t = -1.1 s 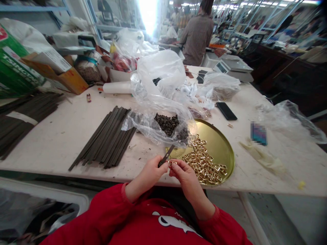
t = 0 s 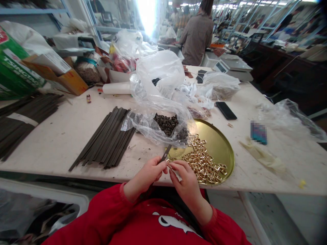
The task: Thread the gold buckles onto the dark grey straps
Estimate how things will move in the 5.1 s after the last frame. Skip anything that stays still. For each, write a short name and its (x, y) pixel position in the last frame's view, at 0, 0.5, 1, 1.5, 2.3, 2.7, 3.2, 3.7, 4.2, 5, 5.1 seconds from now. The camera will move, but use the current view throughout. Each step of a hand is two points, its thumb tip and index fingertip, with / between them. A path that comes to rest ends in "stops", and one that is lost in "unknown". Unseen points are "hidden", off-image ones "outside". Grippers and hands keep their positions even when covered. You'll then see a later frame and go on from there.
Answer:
dark grey strap: (165, 156) (166, 157) (170, 154) (169, 167) (173, 169) (171, 175) (161, 151) (160, 152) (164, 157) (165, 162) (165, 164)
gold buckle: (169, 164) (170, 163) (175, 161) (177, 165) (169, 169) (168, 175) (159, 152) (159, 154) (163, 159) (161, 164) (162, 165)
small dark keeper loop: hidden hidden hidden hidden hidden hidden hidden hidden (171, 155) (170, 161) (171, 162)
left hand: (168, 162)/(166, 169) (168, 162)/(167, 168) (169, 159)/(170, 165) (166, 170)/(167, 178) (171, 170)/(167, 175) (167, 174)/(172, 171) (161, 152)/(161, 157) (159, 154)/(160, 158) (162, 160)/(163, 165) (159, 165)/(160, 171) (160, 166)/(160, 172)
right hand: (173, 171)/(169, 166) (171, 164)/(171, 163) (180, 159)/(178, 154) (178, 164)/(173, 160) (174, 171)/(175, 171) (172, 178)/(169, 179) (172, 128)/(171, 126) (170, 127)/(169, 128) (173, 156)/(171, 150) (171, 162)/(170, 158) (171, 163)/(171, 159)

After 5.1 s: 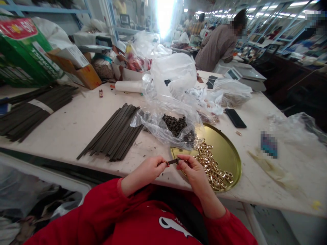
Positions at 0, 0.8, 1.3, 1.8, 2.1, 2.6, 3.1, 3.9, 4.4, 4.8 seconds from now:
dark grey strap: (171, 162) (173, 164) (174, 173) (174, 175) (173, 174) (171, 173) (154, 196) (159, 197) (174, 174) (173, 169)
gold buckle: (168, 163) (169, 166) (173, 173) (176, 175) (176, 175) (172, 173) (175, 177) (173, 170) (176, 173) (173, 169)
small dark keeper loop: (178, 161) (184, 165) hidden hidden hidden hidden hidden hidden hidden hidden
left hand: (166, 164)/(165, 170) (168, 168)/(169, 173) (173, 173)/(171, 174) (176, 176)/(174, 177) (176, 176)/(174, 177) (171, 173)/(172, 177) (175, 168)/(173, 175) (173, 165)/(174, 169) (174, 174)/(177, 160) (171, 171)/(174, 156)
right hand: (178, 162)/(178, 158) (183, 163)/(182, 160) (180, 170)/(177, 172) (178, 170)/(178, 178) (176, 172)/(178, 177) (175, 171)/(177, 173) (177, 172)/(178, 174) (176, 172)/(173, 168) (177, 169)/(176, 168) (177, 172)/(176, 168)

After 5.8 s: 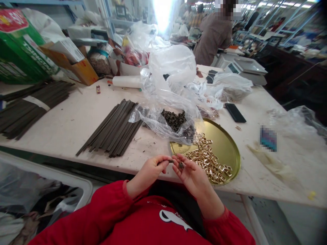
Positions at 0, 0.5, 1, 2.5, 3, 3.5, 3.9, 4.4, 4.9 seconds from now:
dark grey strap: (169, 161) (172, 156) (172, 157) (170, 159) (173, 166) (171, 171) (170, 169) (172, 176) (168, 175)
small dark keeper loop: (181, 165) (177, 156) (175, 155) hidden (175, 166) hidden hidden hidden (171, 174)
left hand: (169, 162)/(173, 161) (174, 156)/(175, 158) (175, 158)/(176, 162) (171, 159)/(174, 164) (169, 166)/(173, 155) (169, 167)/(169, 152) (174, 172)/(176, 167) (174, 179)/(171, 177) (167, 177)/(166, 175)
right hand: (182, 163)/(180, 156) (181, 157)/(180, 152) (178, 158)/(174, 152) (174, 160)/(175, 158) (178, 164)/(170, 162) (172, 171)/(168, 164) (177, 164)/(178, 164) (175, 171)/(175, 173) (174, 172)/(174, 175)

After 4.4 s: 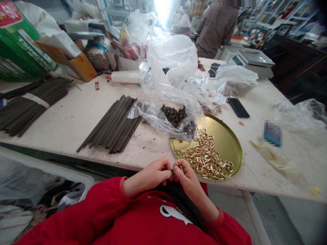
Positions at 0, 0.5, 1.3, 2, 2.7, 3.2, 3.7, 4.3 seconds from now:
dark grey strap: (171, 172) (167, 171) (164, 184) (161, 198) (165, 192) (169, 195) (167, 196) (174, 205)
gold buckle: hidden hidden (174, 178) (172, 190) (174, 181) (176, 183) (174, 190) (166, 187)
small dark keeper loop: hidden (170, 170) (164, 182) (162, 195) hidden hidden hidden hidden
left hand: (173, 175)/(169, 174) (165, 173)/(165, 171) (161, 188)/(170, 176) (157, 200)/(160, 202) (160, 189)/(156, 198) (165, 190)/(160, 199) (166, 195)/(160, 206) (161, 188)/(156, 200)
right hand: (174, 167)/(174, 169) (173, 168)/(173, 171) (168, 178)/(167, 181) (165, 191)/(165, 195) (167, 181)/(166, 185) (170, 182)/(169, 185) (167, 190)/(161, 186) (167, 184)/(166, 185)

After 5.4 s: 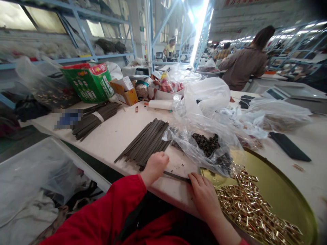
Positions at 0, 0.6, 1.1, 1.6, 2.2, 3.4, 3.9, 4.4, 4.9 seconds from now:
dark grey strap: hidden (158, 130) (170, 186) (166, 184) (158, 186) (200, 217) (204, 196) (201, 198) (200, 198)
left hand: (169, 161)/(167, 162) (159, 139)/(159, 139) (175, 187)/(169, 183) (176, 186)/(171, 185) (180, 196)/(174, 187) (193, 216)/(191, 223) (203, 206)/(203, 200) (202, 205)/(201, 201) (197, 206)/(199, 202)
right hand: (190, 183)/(187, 175) (194, 192)/(192, 182) (206, 202)/(205, 211) (203, 194)/(203, 200) (207, 194)/(206, 191) (208, 198)/(207, 202) (207, 185)/(205, 186) (205, 201)/(201, 200) (213, 208)/(208, 215)

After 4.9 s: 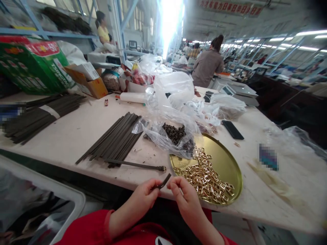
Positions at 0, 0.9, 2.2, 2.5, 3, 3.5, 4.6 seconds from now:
dark grey strap: (163, 182) (165, 160) (167, 177) (167, 178) (168, 177) (166, 184) (165, 190)
gold buckle: hidden hidden hidden hidden (181, 168) (172, 182) (165, 193)
left hand: (160, 189)/(163, 186) (162, 166)/(162, 172) (167, 182)/(168, 187) (165, 183)/(166, 190) (167, 181)/(168, 189) (165, 187)/(166, 196) (165, 192)/(166, 202)
right hand: (172, 188)/(168, 195) (173, 154)/(172, 156) (182, 174)/(180, 175) (189, 167)/(191, 168) (182, 168)/(182, 166) (173, 180)/(172, 177) (168, 188)/(164, 183)

